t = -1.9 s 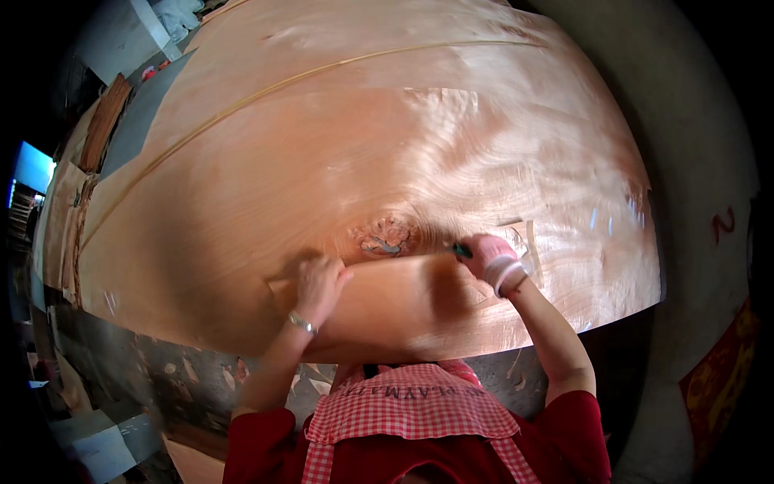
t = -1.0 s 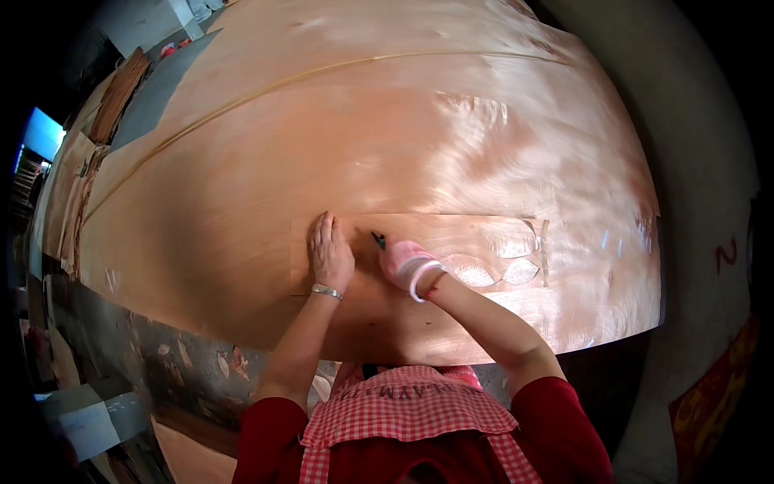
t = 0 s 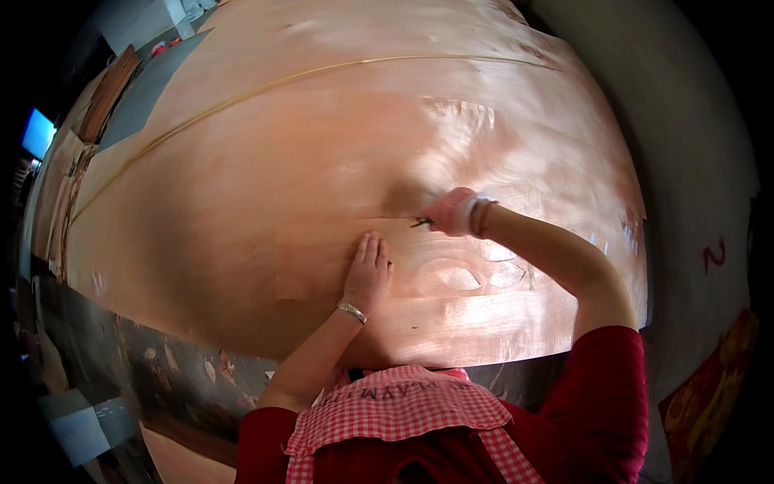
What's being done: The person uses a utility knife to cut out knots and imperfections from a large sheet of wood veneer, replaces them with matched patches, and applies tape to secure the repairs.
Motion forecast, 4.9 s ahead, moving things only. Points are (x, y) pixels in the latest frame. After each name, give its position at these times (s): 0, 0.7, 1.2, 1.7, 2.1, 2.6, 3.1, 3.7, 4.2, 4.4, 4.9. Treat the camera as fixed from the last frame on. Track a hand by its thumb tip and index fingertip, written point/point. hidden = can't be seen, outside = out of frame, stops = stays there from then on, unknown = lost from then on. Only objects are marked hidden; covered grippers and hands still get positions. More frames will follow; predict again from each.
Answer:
green utility knife: (423, 221) (454, 267) (437, 238) (399, 226) outside hidden hidden (263, 359) (397, 292) (393, 269) (390, 276)
veneer strip with leaf-shaped cutouts: (405, 258) (402, 264) (395, 260) (403, 271) (403, 25) (403, 129) stops
white perforated tape strip: hidden hidden hidden hidden hidden hidden hidden (251, 354) (366, 266) (370, 251) (365, 249)
left hand: (390, 266)/(383, 242) (392, 269)/(384, 243) (385, 262)/(377, 242) (377, 252)/(374, 235) (148, 379)/(140, 367) unknown
right hand: (434, 229)/(434, 219) (454, 275)/(457, 272) (453, 242)/(453, 238) (413, 224)/(418, 218) outside unknown

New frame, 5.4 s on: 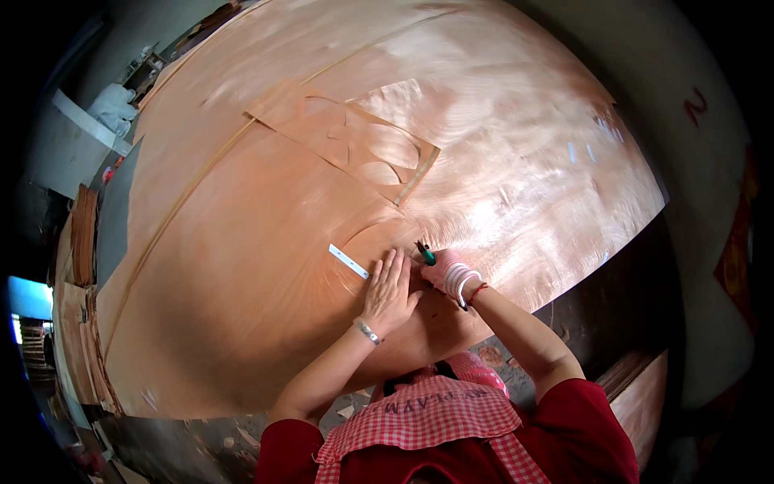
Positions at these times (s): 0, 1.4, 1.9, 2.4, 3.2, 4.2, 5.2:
green utility knife: (427, 254) (449, 223) (374, 220) (444, 202) (439, 217) (445, 194) (152, 397)
veneer strip with leaf-shaped cutouts: (345, 143) (345, 143) (345, 143) (345, 143) (321, 142) (262, 81) (262, 81)
left hand: (417, 293)/(404, 258) (392, 278)/(384, 248) (385, 277)/(369, 246) (382, 276)/(357, 247) (290, 102)/(288, 104) (284, 443)/(269, 434) outside
right hand: (421, 270)/(425, 274) (440, 236)/(445, 244) (378, 228)/(392, 224) (445, 209)/(454, 200) (444, 220)/(449, 211) (438, 194)/(448, 195) (153, 399)/(152, 396)

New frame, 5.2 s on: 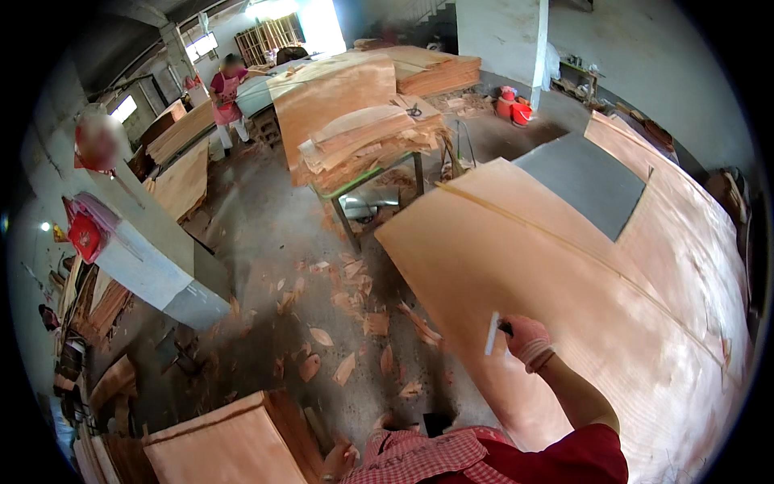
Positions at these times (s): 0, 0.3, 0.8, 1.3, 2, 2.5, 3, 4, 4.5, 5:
green utility knife: (505, 327) (470, 278) (481, 296) (454, 253) (361, 292) (401, 278) (361, 258) (316, 259) (253, 272) (183, 345)
large wood veneer sheet: (580, 321) (580, 321) (580, 321) (580, 321) (569, 349) (550, 298) (525, 296) (449, 363) (322, 368) (267, 456)
long thin bamboo stick: (599, 260) (599, 260) (599, 260) (556, 324) (547, 416) (578, 382) (406, 344) hidden hidden hidden
left hand: (353, 448)/(351, 442) (324, 404)/(325, 400) (400, 211)/(409, 200) (437, 212)/(442, 211) (527, 180)/(528, 183) (520, 193)/(525, 193) (414, 296)/(413, 302) (406, 220)/(408, 233) (317, 308)/(319, 316) (290, 361)/(294, 360)
right hand: (508, 331)/(505, 325) (467, 279)/(474, 280) (480, 298)/(485, 297) (449, 239)/(460, 245) (369, 285)/(365, 290) (407, 269)/(402, 277) (370, 251)/(370, 267) (330, 254)/(330, 259) (263, 267)/(264, 265) (190, 345)/(191, 339)

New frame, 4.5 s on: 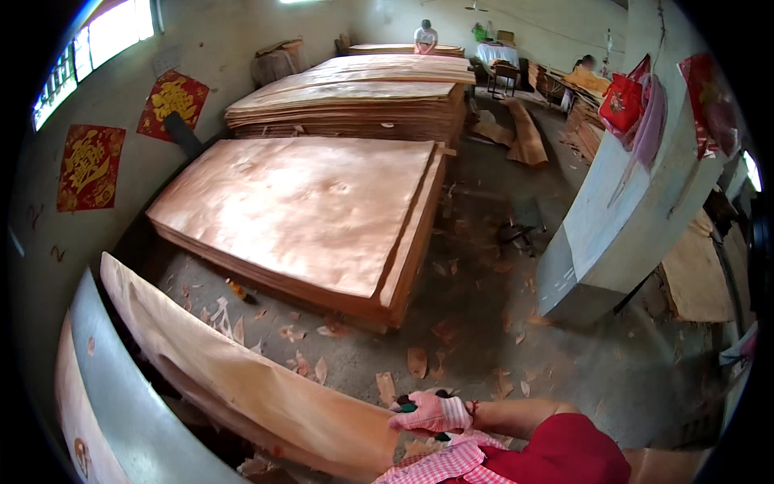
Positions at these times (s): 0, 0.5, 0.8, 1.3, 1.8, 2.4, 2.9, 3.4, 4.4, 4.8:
green utility knife: (406, 408) (418, 249) (413, 187) (434, 144) (426, 125) (431, 162) (425, 158) (428, 164) (430, 167) (439, 163)
large wood veneer sheet: (230, 375) (251, 310) (269, 260) (306, 209) (316, 191) (317, 208) (318, 217) (331, 228) (341, 233) (327, 221)
left hand: (351, 430)/(355, 422) (374, 359)/(381, 362) (358, 348)/(368, 344) (329, 343)/(327, 335) (367, 272)/(367, 271) (361, 293)/(357, 300) (379, 296)/(375, 299) (381, 290)/(385, 293) (383, 306)/(387, 310) (400, 266)/(390, 283)
right hand: (388, 426)/(404, 428) (404, 259)/(417, 264) (402, 195)/(411, 199) (427, 149)/(432, 150) (422, 128)/(425, 127) (430, 163)/(429, 161) (425, 160)/(424, 159) (426, 168)/(425, 167) (428, 173)/(431, 173) (433, 163)/(437, 170)

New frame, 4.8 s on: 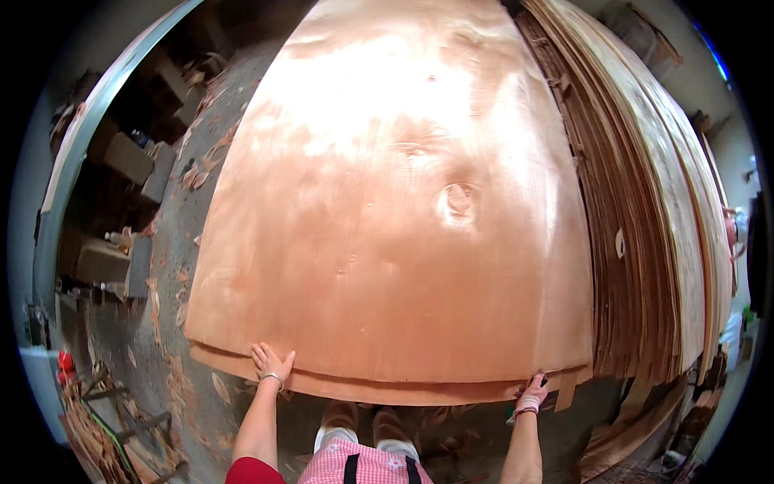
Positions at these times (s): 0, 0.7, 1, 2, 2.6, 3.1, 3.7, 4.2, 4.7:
green utility knife: (542, 381) (619, 405) (624, 359) (556, 357) (333, 358) (293, 227) (102, 153) (104, 126) (90, 122)
large wood veneer sheet: (393, 194) (395, 170) stops
large wood veneer sheet: (74, 124) (74, 124) (74, 124) (74, 124) (74, 124) (74, 124) (74, 124) (74, 124) (70, 152)
long thin bamboo stick: hidden (625, 241) (620, 238) (524, 126) (243, 128) (215, 53) (82, 100) stops
right hand: (540, 371)/(529, 378) (618, 393)/(611, 400) (627, 354)/(618, 360) (556, 349)/(552, 349) (324, 304)/(324, 324) (281, 221)/(285, 236) (101, 155)/(102, 163) (102, 130)/(104, 134) (91, 116)/(91, 120)

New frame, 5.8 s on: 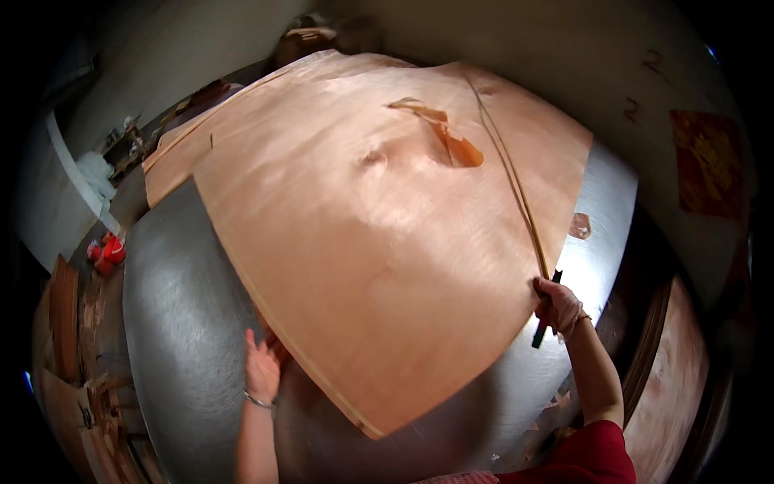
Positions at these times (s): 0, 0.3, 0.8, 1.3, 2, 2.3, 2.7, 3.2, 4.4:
green utility knife: (547, 310) (583, 398) outside outside (543, 425) (541, 409) outside (450, 444) (370, 468)
veneer strip with leaf-shaped cutouts: (441, 131) (441, 131) (441, 131) (441, 131) (490, 328) (480, 355) (453, 470) (414, 476) (371, 449)
large wood veneer sheet: (387, 218) (412, 261) (391, 379) (383, 404) (392, 359) stops
long thin bamboo stick: (514, 181) (554, 227) (541, 377) (572, 403) (342, 309) stops
left hand: (248, 339)/(256, 324) (233, 340)/(224, 324) (186, 417)/(169, 401) (191, 483)/(172, 467) outside outside outside outside outside
right hand: (540, 278)/(543, 294) (575, 376)/(574, 383) outside outside (523, 428)/(552, 405) (534, 422)/(534, 411) outside (454, 454)/(451, 449) (382, 475)/(387, 464)

